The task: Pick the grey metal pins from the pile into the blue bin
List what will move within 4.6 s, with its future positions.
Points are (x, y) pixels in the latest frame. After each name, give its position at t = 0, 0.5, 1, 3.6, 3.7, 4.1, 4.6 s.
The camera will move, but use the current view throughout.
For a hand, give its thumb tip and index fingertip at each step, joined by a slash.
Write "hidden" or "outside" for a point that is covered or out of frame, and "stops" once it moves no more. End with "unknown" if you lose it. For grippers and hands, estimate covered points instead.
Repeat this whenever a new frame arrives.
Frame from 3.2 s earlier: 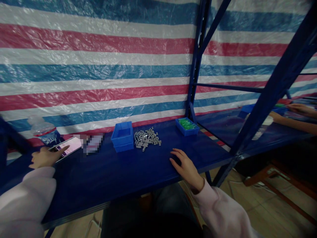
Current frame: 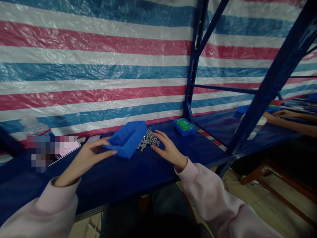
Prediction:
blue plastic bin: (127, 139) (145, 171) (142, 168) stops
left hand: (116, 153)/(112, 150) (124, 181)/(126, 175) (57, 149)/(48, 153) unknown
right hand: (153, 148)/(151, 134) (161, 184)/(152, 162) (154, 177)/(155, 170) (161, 151)/(155, 148) (161, 151)/(155, 148) (162, 151)/(153, 148) (163, 148)/(159, 148)

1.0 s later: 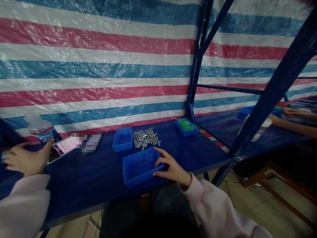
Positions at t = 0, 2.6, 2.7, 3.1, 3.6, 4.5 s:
blue plastic bin: (143, 167) (143, 167) (143, 167) (143, 167) (143, 167) (149, 163)
right hand: (155, 177)/(156, 169) (162, 151)/(156, 147) (162, 151)/(156, 147) (163, 151)/(154, 148) (164, 148)/(160, 147) (154, 148)/(153, 145)

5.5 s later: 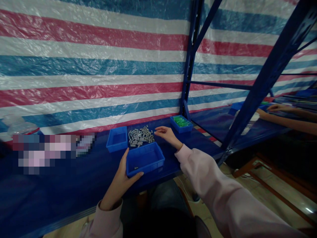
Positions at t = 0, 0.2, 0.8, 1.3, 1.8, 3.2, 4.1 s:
right hand: (155, 134)/(155, 130) (155, 136)/(152, 132) (155, 141)/(151, 140) (154, 139)/(151, 136) (154, 140)/(149, 137) (154, 138)/(151, 135) (156, 138)/(153, 133)

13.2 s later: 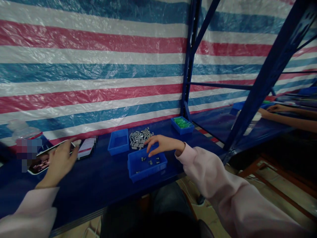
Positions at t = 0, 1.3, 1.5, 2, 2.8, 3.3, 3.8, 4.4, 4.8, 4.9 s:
left hand: (80, 147)/(78, 139) (144, 171)/(130, 153) (144, 171)/(129, 153) (143, 172)/(130, 153) stops
right hand: (150, 155)/(146, 152) (150, 147)/(147, 144) (149, 147)/(146, 145) (155, 145)/(152, 142) (151, 142)/(146, 141) (152, 144)/(149, 142) (155, 140)/(152, 140) (151, 140)/(150, 137) (150, 144)/(147, 143) (149, 142)/(147, 141)

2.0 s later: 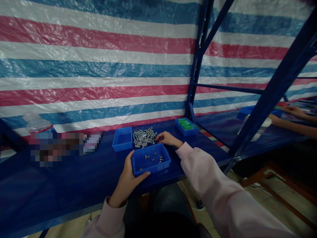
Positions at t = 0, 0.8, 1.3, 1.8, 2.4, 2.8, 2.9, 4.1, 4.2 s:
right hand: (159, 144)/(155, 142) (155, 142)/(150, 140) (155, 143)/(152, 142) (158, 140)/(156, 139) (155, 139)/(153, 136) (154, 143)/(151, 142) (153, 141)/(150, 140) (155, 143)/(154, 141) (156, 147)/(154, 145)

